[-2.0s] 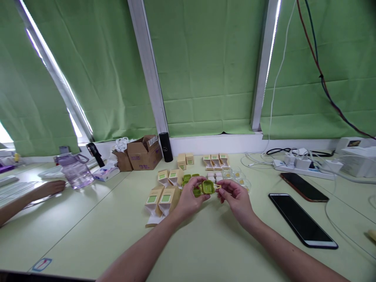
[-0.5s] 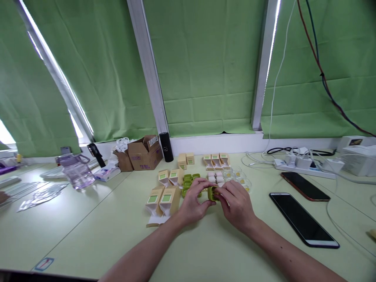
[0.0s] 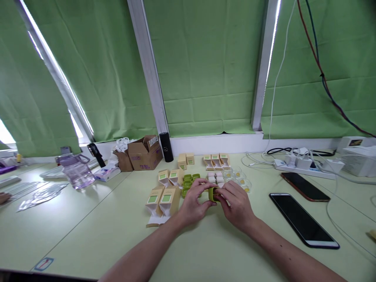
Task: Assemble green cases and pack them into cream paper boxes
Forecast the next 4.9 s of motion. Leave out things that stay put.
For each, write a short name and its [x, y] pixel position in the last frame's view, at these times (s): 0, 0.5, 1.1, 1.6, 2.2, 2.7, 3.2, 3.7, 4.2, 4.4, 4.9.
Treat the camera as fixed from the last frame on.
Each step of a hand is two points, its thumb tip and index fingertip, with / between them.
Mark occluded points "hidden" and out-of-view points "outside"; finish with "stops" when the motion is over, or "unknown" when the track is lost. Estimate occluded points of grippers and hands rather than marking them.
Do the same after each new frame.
green case with gold clasp: [212, 194] [212, 193] [213, 190] [214, 190] [214, 191] [214, 190] [215, 190] [214, 190] [215, 189] stops
left hand: [216, 202]/[217, 187] [214, 201]/[214, 186] [215, 198]/[212, 182] [209, 190]/[209, 190] [211, 190]/[210, 192] [211, 190]/[210, 192] [212, 190]/[209, 192] [212, 189]/[209, 192] [212, 189]/[208, 192] [212, 188]/[208, 191] [209, 186]/[206, 186]
right hand: [219, 193]/[215, 195] [219, 195]/[213, 193] [220, 197]/[213, 181] [220, 195]/[214, 182] [221, 195]/[214, 183] [220, 195]/[214, 182] [220, 195]/[214, 182] [220, 194]/[214, 182] stops

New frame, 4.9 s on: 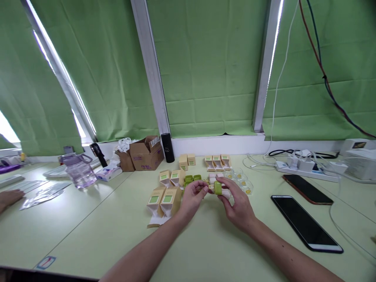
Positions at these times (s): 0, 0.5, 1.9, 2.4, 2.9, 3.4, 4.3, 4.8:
left hand: [211, 187]/[208, 187] [211, 197]/[212, 181] [211, 195]/[213, 183] [211, 195]/[213, 183] [211, 195]/[213, 182] [209, 192]/[212, 182] [211, 188]/[210, 186] [213, 196]/[216, 181]
right hand: [222, 194]/[218, 180] [222, 195]/[219, 180] [221, 195]/[213, 190] [221, 195]/[212, 190] [222, 196]/[212, 188] [222, 193]/[218, 182] stops

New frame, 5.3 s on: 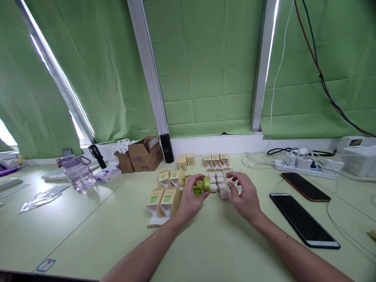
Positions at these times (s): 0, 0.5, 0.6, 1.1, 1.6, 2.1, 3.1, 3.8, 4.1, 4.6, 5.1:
green case with gold clasp: [206, 184] [203, 184] [203, 183] [203, 183] [202, 183] [204, 182] [208, 185] [211, 190] [211, 191] [212, 187] [211, 190]
white rounded insert: [224, 193] [223, 193] [223, 193] [222, 193] [219, 185] [223, 186] [218, 186] [217, 189] stops
left hand: [207, 192]/[204, 178] [210, 192]/[200, 179] [211, 192]/[200, 179] [210, 192]/[200, 178] [210, 190]/[199, 177] [211, 190]/[200, 177] [210, 195]/[208, 179] [214, 200]/[212, 184] [215, 201]/[212, 185] [215, 193]/[213, 179] [211, 188]/[216, 187]
right hand: [230, 184]/[226, 177] [229, 197]/[222, 191] [228, 197]/[223, 192] [229, 194]/[223, 192] [223, 185]/[220, 182] [222, 189]/[222, 182] [218, 187]/[217, 185] [218, 188]/[217, 191] [217, 188]/[217, 193] [220, 185]/[217, 194] [217, 195]/[214, 185]

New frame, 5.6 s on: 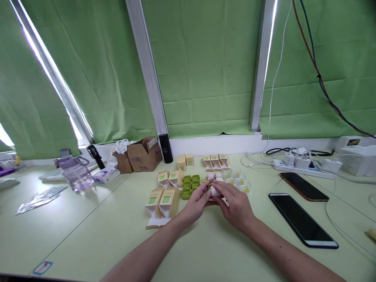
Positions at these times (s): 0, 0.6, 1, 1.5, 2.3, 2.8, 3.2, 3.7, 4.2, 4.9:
white rounded insert: [214, 190] [212, 191] [212, 191] [212, 190] [210, 190] [210, 190] [210, 189] [211, 189] [215, 182] hidden
left hand: [212, 191]/[216, 179] [212, 189]/[211, 182] [212, 188]/[209, 183] [213, 190]/[211, 182] [215, 191]/[213, 184] [215, 191]/[213, 184] [216, 191]/[212, 184] [215, 191]/[212, 182] [206, 186]/[203, 178] [209, 196]/[215, 181]
right hand: [218, 195]/[212, 184] [217, 194]/[210, 182] [218, 194]/[210, 181] [218, 194]/[210, 182] [217, 194]/[210, 186] [217, 194]/[210, 186] [216, 194]/[210, 186] [216, 195]/[212, 182] [217, 188]/[217, 179] [220, 182]/[215, 187]

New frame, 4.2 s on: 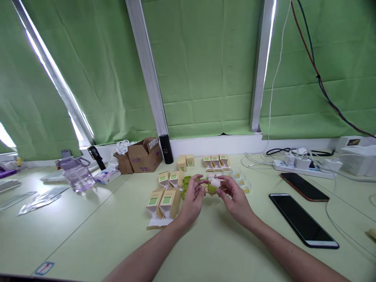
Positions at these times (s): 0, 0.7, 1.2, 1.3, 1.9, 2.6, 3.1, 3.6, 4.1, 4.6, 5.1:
green case with gold clasp: [212, 189] [216, 189] [212, 186] [210, 184] [203, 180] [203, 180] [201, 178] [201, 179] [202, 178] [203, 179] [206, 181]
white rounded insert: [215, 183] hidden hidden hidden [208, 183] [207, 182] [205, 180] [206, 181] [206, 181] [207, 183] [211, 186]
clear plastic cover with yellow sticker: hidden hidden hidden hidden [237, 196] [223, 201] [217, 188] stops
left hand: [206, 186]/[204, 178] [209, 196]/[215, 181] [210, 192]/[210, 179] [210, 190]/[210, 180] [205, 180]/[205, 187] [204, 180]/[205, 185] [201, 179]/[203, 183] [202, 179]/[203, 184] [203, 179]/[204, 184] [204, 180]/[205, 183] [207, 183]/[207, 184]
right hand: [217, 188]/[217, 179] [220, 183]/[216, 188] [223, 183]/[217, 190] [223, 183]/[217, 190] [235, 183]/[237, 185] [231, 210]/[220, 195] [223, 192]/[217, 181] [221, 187]/[219, 182] [218, 192]/[216, 182] [217, 190]/[216, 179] [219, 188]/[217, 179]

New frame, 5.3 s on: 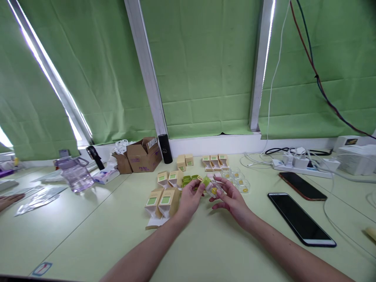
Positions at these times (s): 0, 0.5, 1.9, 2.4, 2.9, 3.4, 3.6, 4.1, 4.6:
green case with gold clasp: [206, 182] [208, 183] [211, 187] [212, 188] [213, 187] [215, 186] [214, 187] [212, 190] [211, 198]
clear plastic cover with yellow sticker: [214, 190] [213, 191] [211, 192] [214, 187] [214, 186] [216, 185] [215, 187] [212, 190] [211, 202]
left hand: [206, 183]/[205, 184] [208, 184]/[207, 187] [211, 192]/[209, 182] [213, 196]/[209, 181] [215, 197]/[207, 179] [213, 193]/[207, 181] [215, 196]/[208, 180] [214, 198]/[211, 183] [213, 208]/[214, 193]
right hand: [217, 189]/[215, 179] [216, 191]/[215, 180] [214, 193]/[214, 182] [219, 188]/[217, 181] [222, 186]/[217, 179] [222, 186]/[221, 177] [218, 192]/[222, 176] [215, 197]/[219, 178] [227, 186]/[227, 176]

